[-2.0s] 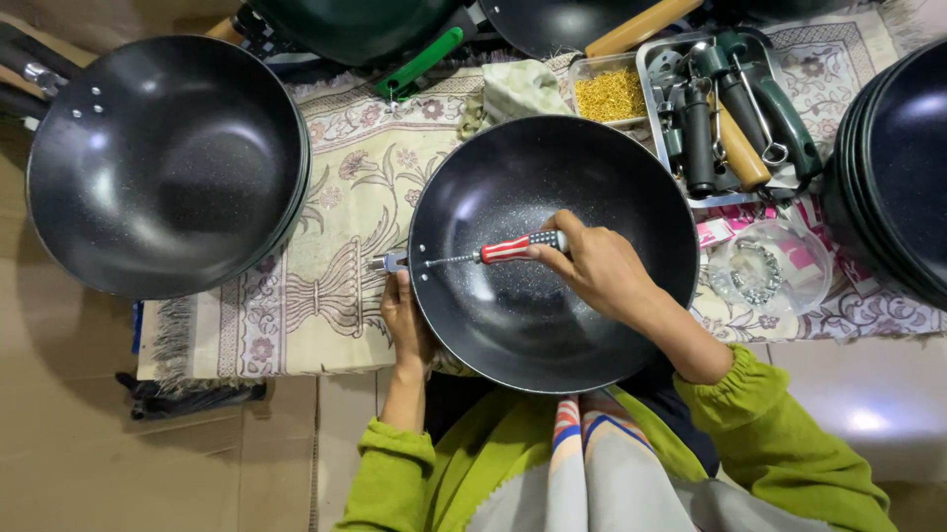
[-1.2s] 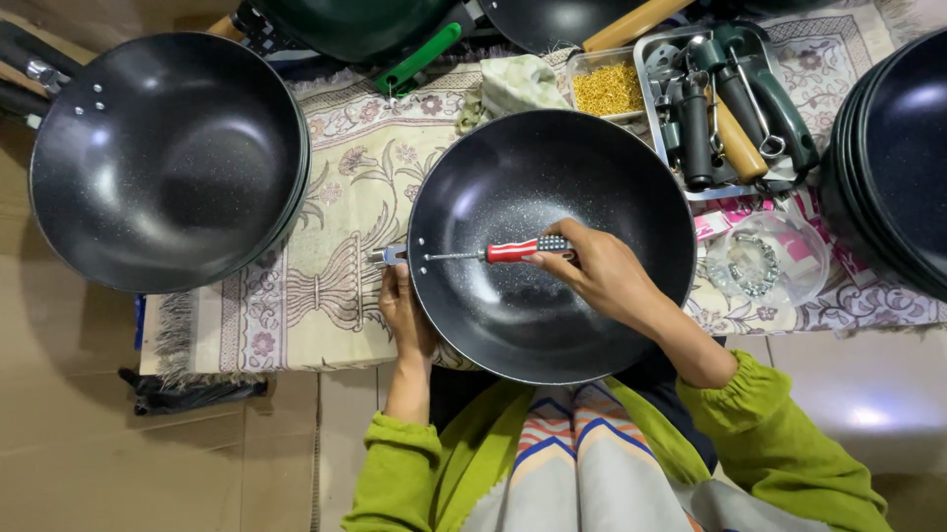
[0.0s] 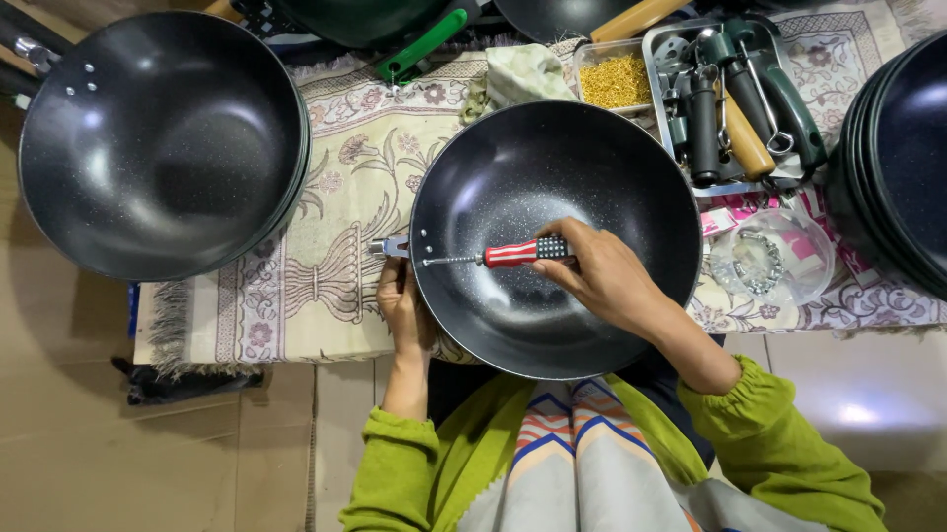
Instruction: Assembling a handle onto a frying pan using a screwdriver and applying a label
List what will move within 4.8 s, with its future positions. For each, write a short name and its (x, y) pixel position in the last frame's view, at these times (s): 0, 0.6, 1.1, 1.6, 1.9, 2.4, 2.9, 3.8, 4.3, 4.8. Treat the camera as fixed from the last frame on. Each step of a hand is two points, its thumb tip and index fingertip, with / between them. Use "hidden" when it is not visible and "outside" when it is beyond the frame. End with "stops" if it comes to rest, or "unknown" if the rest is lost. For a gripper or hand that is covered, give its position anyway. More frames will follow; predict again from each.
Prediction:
right hand: (534, 268)/(539, 236) (551, 254)/(555, 211) (542, 259)/(542, 213) (541, 268)/(542, 219) (535, 267)/(542, 226) (540, 265)/(553, 240) (541, 250)/(553, 220) (537, 273)/(547, 234) (527, 278)/(533, 238) (525, 281)/(532, 241)

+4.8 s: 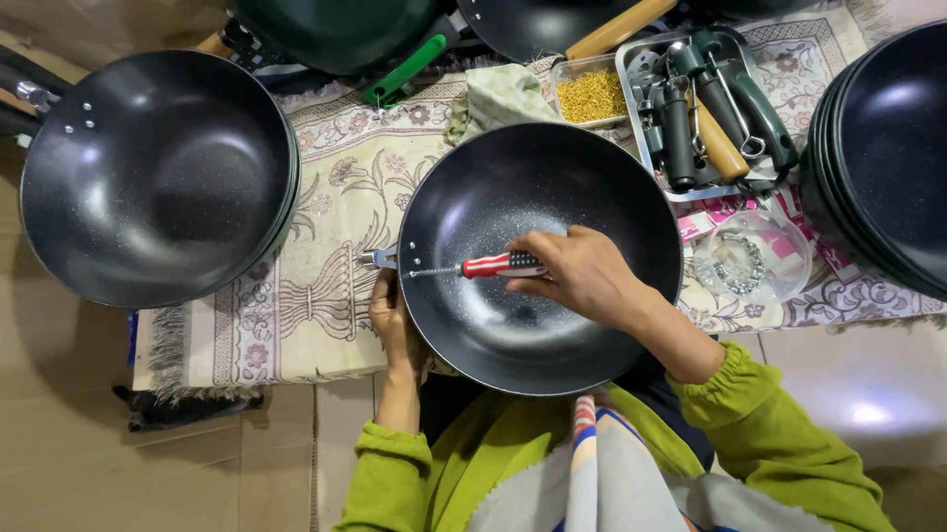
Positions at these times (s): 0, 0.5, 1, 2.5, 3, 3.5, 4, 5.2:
black speckled frying pan: (540, 259) (541, 260) (539, 261) (536, 265) (507, 256) (483, 252) (484, 250) (467, 242)
stars-and-stripes screwdriver: (482, 266) (483, 268) (479, 268) (597, 283) (573, 226) (639, 134) (663, 120) (661, 134)
left hand: (404, 275)/(400, 261) (404, 280)/(402, 266) (406, 279)/(409, 273) (474, 407)/(477, 413) (528, 382)/(544, 372) (555, 350)/(574, 330) (559, 349)/(576, 327) (445, 347)/(438, 366)
right hand: (510, 288)/(514, 248) (507, 290)/(503, 253) (505, 289)/(499, 256) (614, 319)/(632, 288) (594, 257)/(601, 225) (656, 175)/(656, 144) (664, 155)/(687, 121) (588, 283)/(610, 235)

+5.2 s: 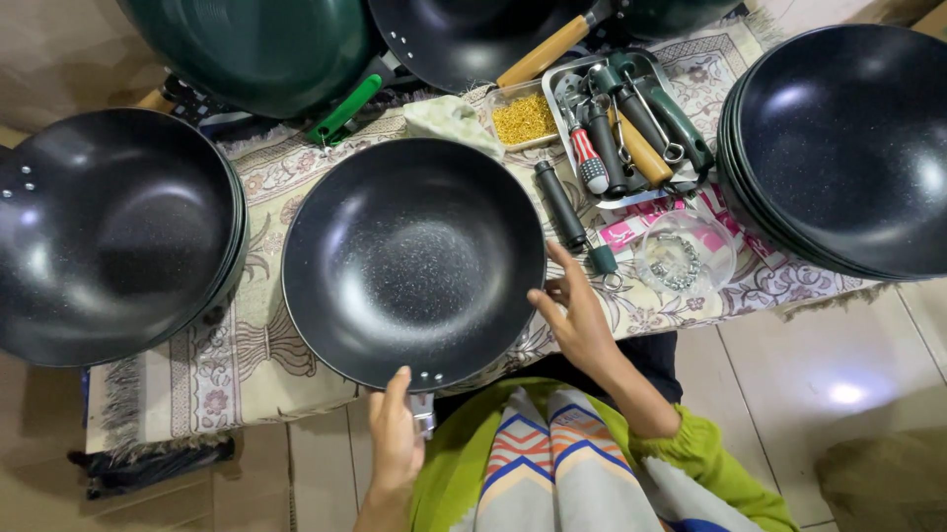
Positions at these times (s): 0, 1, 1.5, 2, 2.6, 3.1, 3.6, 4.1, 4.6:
black speckled frying pan: (414, 265) (393, 196) stops
dark gray pan handle grip: (561, 205) (545, 220) (603, 307) (605, 334) (578, 335) (596, 342) (602, 342) (581, 315) (567, 310)
left hand: (404, 370)/(400, 390) (470, 273)/(488, 274) (501, 304)/(509, 292) (494, 296)/(502, 293) (501, 298)/(500, 291) (505, 292)/(506, 288) (503, 289)/(508, 288) (501, 287)/(507, 281) (505, 287)/(508, 278)
right hand: (532, 292)/(549, 244) (554, 244)/(563, 211) (603, 344)/(614, 300) (599, 367)/(605, 328) (590, 359)/(588, 322) (607, 375)/(600, 337) (616, 375)/(604, 337) (583, 342)/(594, 311) (569, 337)/(582, 309)

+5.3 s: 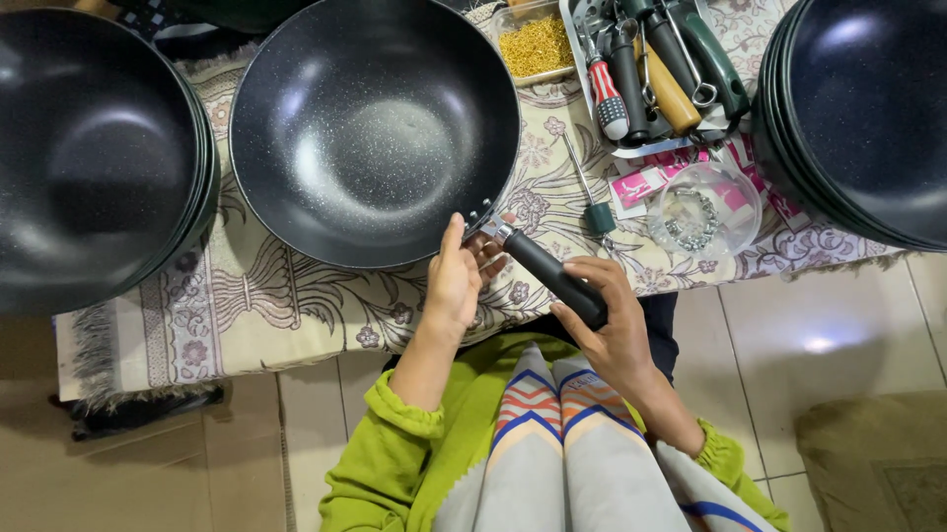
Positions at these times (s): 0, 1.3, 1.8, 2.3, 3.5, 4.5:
dark gray pan handle grip: (552, 276) (539, 265) (541, 266) (541, 266) (537, 262) (537, 255)
eye bolt with green end cap: (599, 217) (599, 217) (599, 217) (599, 217) (680, 360) (616, 310)
left hand: (455, 218)/(485, 228) (531, 252)/(535, 243) (532, 256)/(537, 247) (545, 264)/(547, 268) (535, 266)/(547, 252) (539, 254)/(544, 250)
right hand: (555, 298)/(567, 262) (545, 288)/(561, 247) (565, 307)/(580, 271) (598, 259)/(612, 222) (693, 390)/(681, 343) (626, 330)/(630, 296)

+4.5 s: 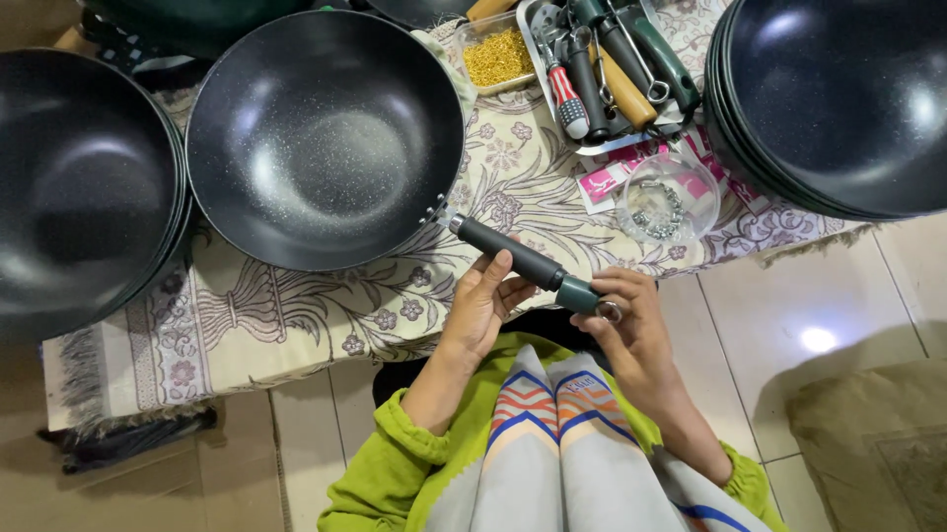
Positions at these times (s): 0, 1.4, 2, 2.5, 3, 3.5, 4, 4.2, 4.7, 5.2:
left hand: (508, 251)/(514, 248) (509, 253)/(519, 240) (566, 293)/(547, 249) (548, 275)/(550, 249) (542, 267)/(553, 248) (542, 266)/(556, 248) (541, 265)/(553, 246) (537, 264)/(549, 245) (535, 264)/(547, 244) (555, 283)/(548, 245)
right hand: (593, 315)/(594, 283) (610, 314)/(618, 289) (607, 314)/(619, 280) (578, 312)/(588, 266) (590, 310)/(598, 271) (589, 313)/(597, 276) (599, 313)/(605, 277) (607, 319)/(604, 295) (622, 326)/(597, 296) (609, 319)/(612, 308)

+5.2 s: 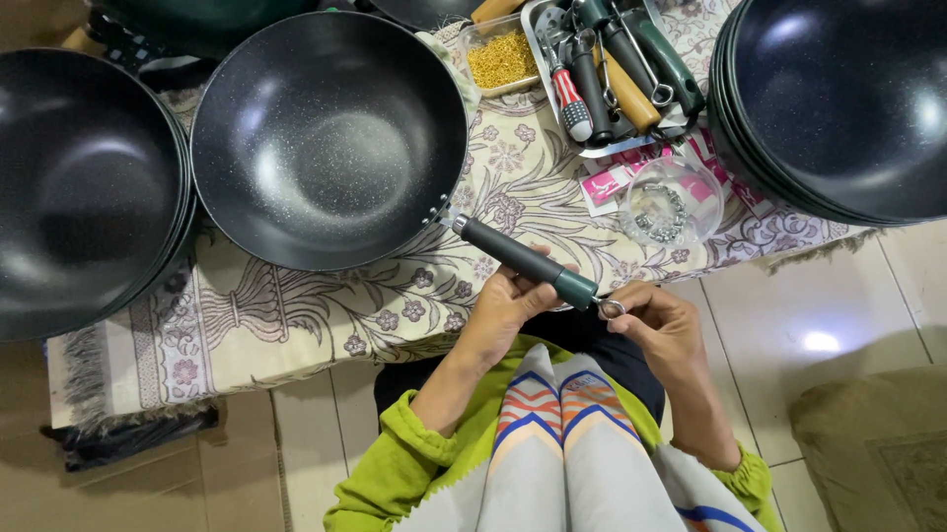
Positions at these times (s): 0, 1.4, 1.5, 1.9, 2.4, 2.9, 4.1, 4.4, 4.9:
right hand: (611, 323)/(614, 312) (608, 302)/(602, 311) (615, 296)/(600, 320) (597, 313)/(607, 300) (588, 321)/(609, 288) (592, 323)/(613, 290) (599, 307)/(609, 308) (577, 325)/(607, 282) (601, 304)/(588, 300)

